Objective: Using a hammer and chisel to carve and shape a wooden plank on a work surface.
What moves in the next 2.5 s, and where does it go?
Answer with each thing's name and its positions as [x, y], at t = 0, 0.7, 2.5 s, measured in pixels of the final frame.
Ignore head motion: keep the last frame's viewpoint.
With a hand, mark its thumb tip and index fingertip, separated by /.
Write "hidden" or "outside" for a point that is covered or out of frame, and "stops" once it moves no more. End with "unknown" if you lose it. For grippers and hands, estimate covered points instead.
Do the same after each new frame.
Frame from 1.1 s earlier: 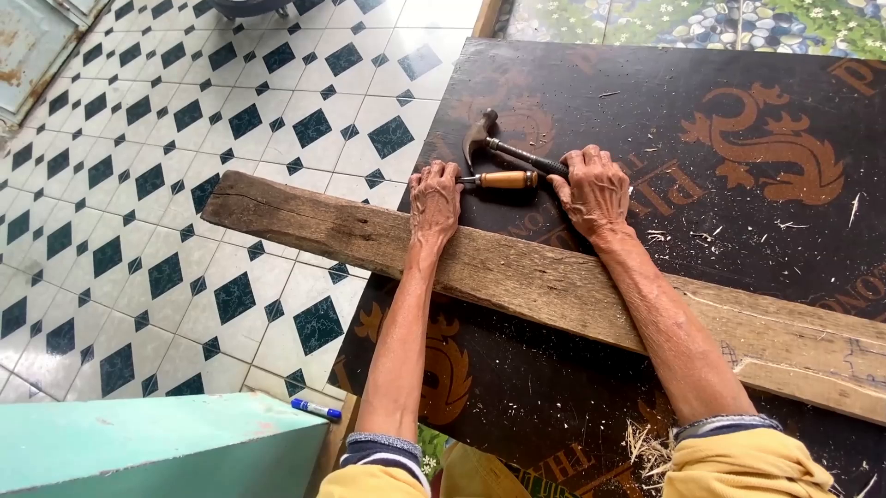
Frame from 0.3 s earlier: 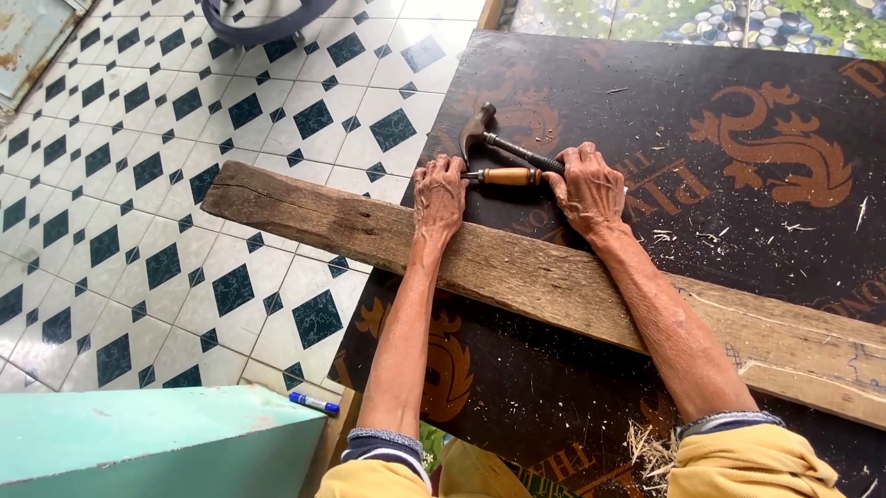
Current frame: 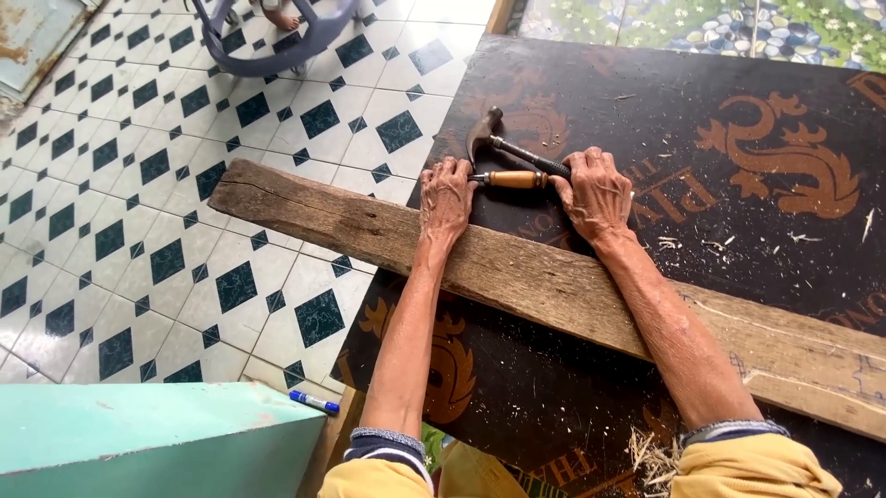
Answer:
claw hammer with black handle: [518, 151] [542, 154] [301, 223]
left hand: [474, 184]/[469, 176] [478, 183]/[471, 177] [309, 266]/[292, 256]
right hand: [554, 181]/[569, 166] [561, 189]/[582, 184] unknown

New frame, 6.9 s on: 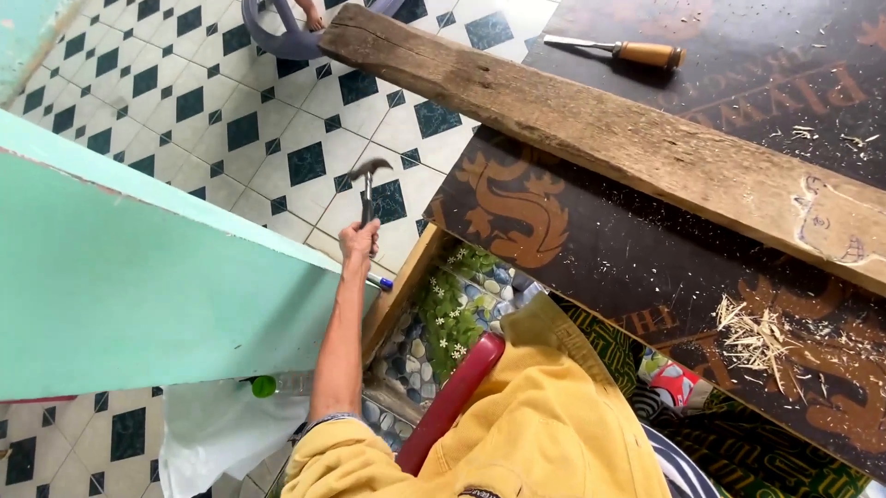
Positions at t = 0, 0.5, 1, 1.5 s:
claw hammer with black handle: [368, 195] [400, 249] [382, 219] [545, 114]
left hand: [378, 223]/[374, 227] [406, 265]/[406, 271] [394, 244]/[394, 252] [504, 181]/[500, 158]

